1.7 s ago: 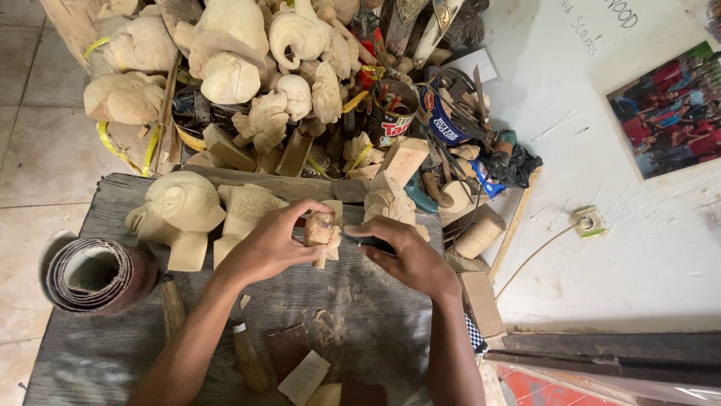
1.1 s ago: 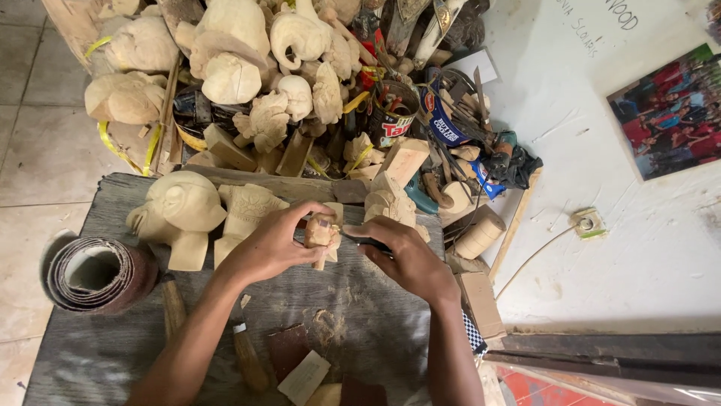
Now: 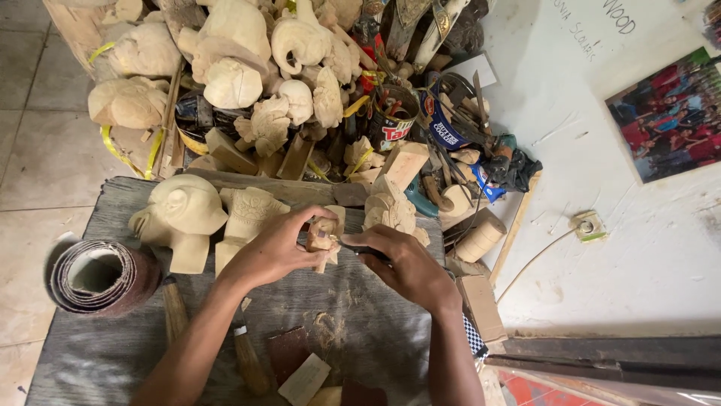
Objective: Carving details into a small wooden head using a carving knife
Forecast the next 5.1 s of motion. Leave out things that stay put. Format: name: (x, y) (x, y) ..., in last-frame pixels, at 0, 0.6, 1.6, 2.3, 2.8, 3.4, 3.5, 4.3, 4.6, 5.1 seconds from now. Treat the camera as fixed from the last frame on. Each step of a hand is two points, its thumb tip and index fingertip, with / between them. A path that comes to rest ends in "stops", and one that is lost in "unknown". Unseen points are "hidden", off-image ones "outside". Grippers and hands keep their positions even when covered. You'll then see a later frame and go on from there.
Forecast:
black-handled carving tool: (370, 251) (368, 248) (374, 246) (382, 240) (371, 245) (365, 249) (363, 252) (367, 249) stops
right hand: (361, 256)/(342, 244) (361, 251)/(341, 238) (369, 253)/(353, 239) (375, 250)/(364, 243) (364, 251)/(348, 243) (357, 255)/(344, 242) (356, 258)/(340, 247) (360, 255)/(339, 243) stops

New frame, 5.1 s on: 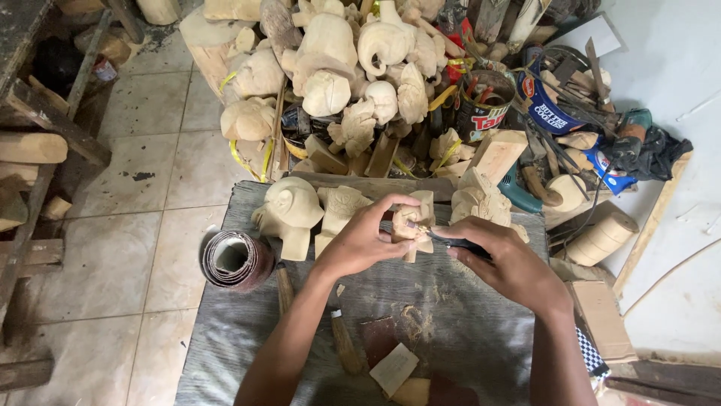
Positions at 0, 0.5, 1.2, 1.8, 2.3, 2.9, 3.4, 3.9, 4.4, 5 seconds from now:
left hand: (411, 254)/(416, 202) (411, 255)/(418, 204) (413, 254)/(418, 204) (410, 253)/(410, 209) (414, 249)/(416, 214) (421, 255)/(418, 214) (425, 255)/(420, 211) (430, 259)/(428, 215) (431, 256)/(430, 212) (428, 255)/(424, 211)

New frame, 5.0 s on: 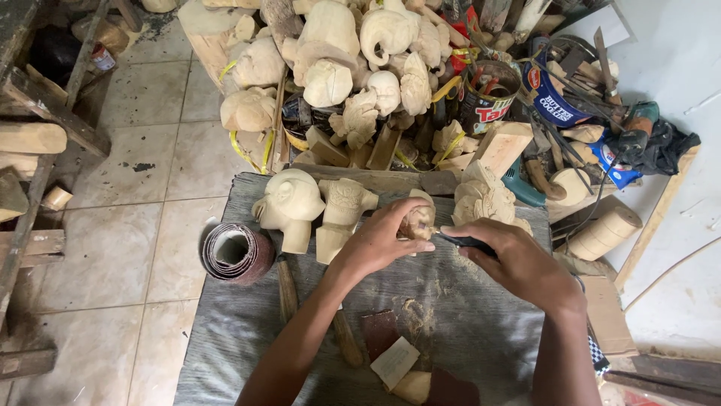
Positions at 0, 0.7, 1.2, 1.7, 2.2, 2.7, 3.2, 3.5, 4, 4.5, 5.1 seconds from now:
small carved wooden head: (419, 220) (418, 217) (415, 219) (415, 222) (412, 223) (412, 221) (409, 220) (404, 219) stops
black-handled carving tool: (466, 241) (468, 233) (467, 228) (462, 231) (460, 228) (460, 235) (449, 233) (443, 229) (442, 235) (437, 241) (433, 237)
left hand: (431, 249)/(427, 204) (429, 245)/(423, 200) (417, 254)/(416, 199) (413, 258)/(416, 200) (412, 252)/(418, 196) (409, 249)/(416, 199) (400, 251)/(412, 201) (397, 247)/(411, 199) (401, 243)/(411, 197) (398, 246)/(405, 202) (395, 241)/(410, 195)
right hand: (459, 252)/(439, 237) (461, 245)/(444, 231) (462, 240)/(444, 218) (454, 242)/(435, 227) (455, 237)/(440, 223) (455, 245)/(435, 235) (446, 242)/(433, 235) (441, 242)/(434, 233) (436, 248)/(428, 235) (433, 251)/(430, 238) (430, 254)/(425, 238)

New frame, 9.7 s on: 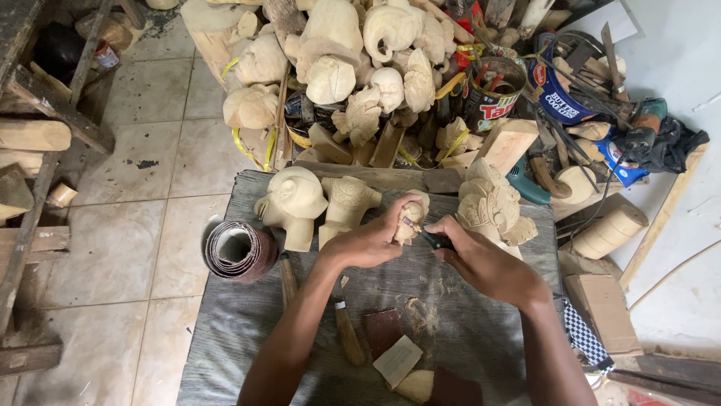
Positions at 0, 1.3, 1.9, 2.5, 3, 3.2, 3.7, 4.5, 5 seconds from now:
black-handled carving tool: (439, 240) (447, 237) (459, 232) (456, 234) (443, 235) (444, 234) (440, 232) stops
left hand: (392, 249)/(414, 200) (395, 246)/(416, 198) (402, 247)/(416, 201) (425, 239)/(417, 201) (423, 239)/(410, 204) (421, 241)/(409, 206) (417, 241)/(409, 202) stops
right hand: (434, 249)/(433, 241) (441, 248)/(441, 238) (459, 246)/(451, 228) (461, 243)/(449, 220) (437, 246)/(429, 239) (441, 242)/(434, 231) (441, 241)/(434, 229) (439, 241)/(430, 235) (441, 251)/(432, 246)

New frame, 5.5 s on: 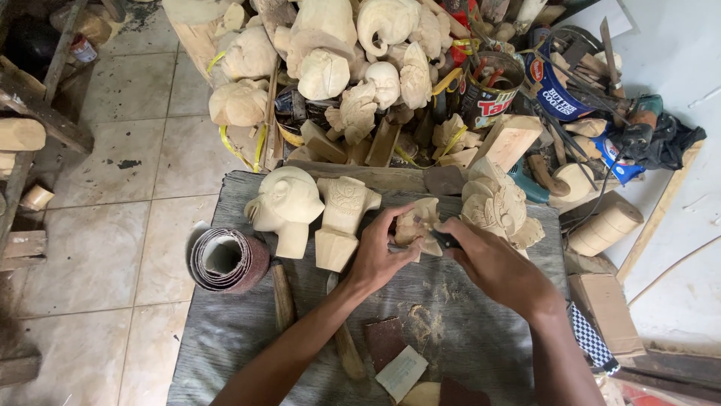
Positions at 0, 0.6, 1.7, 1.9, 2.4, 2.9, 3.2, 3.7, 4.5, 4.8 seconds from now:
right hand: (446, 252)/(435, 247) (447, 245)/(438, 231) (441, 252)/(430, 244) (439, 251)/(431, 243) (444, 246)/(432, 237) (443, 249)/(433, 240) stops

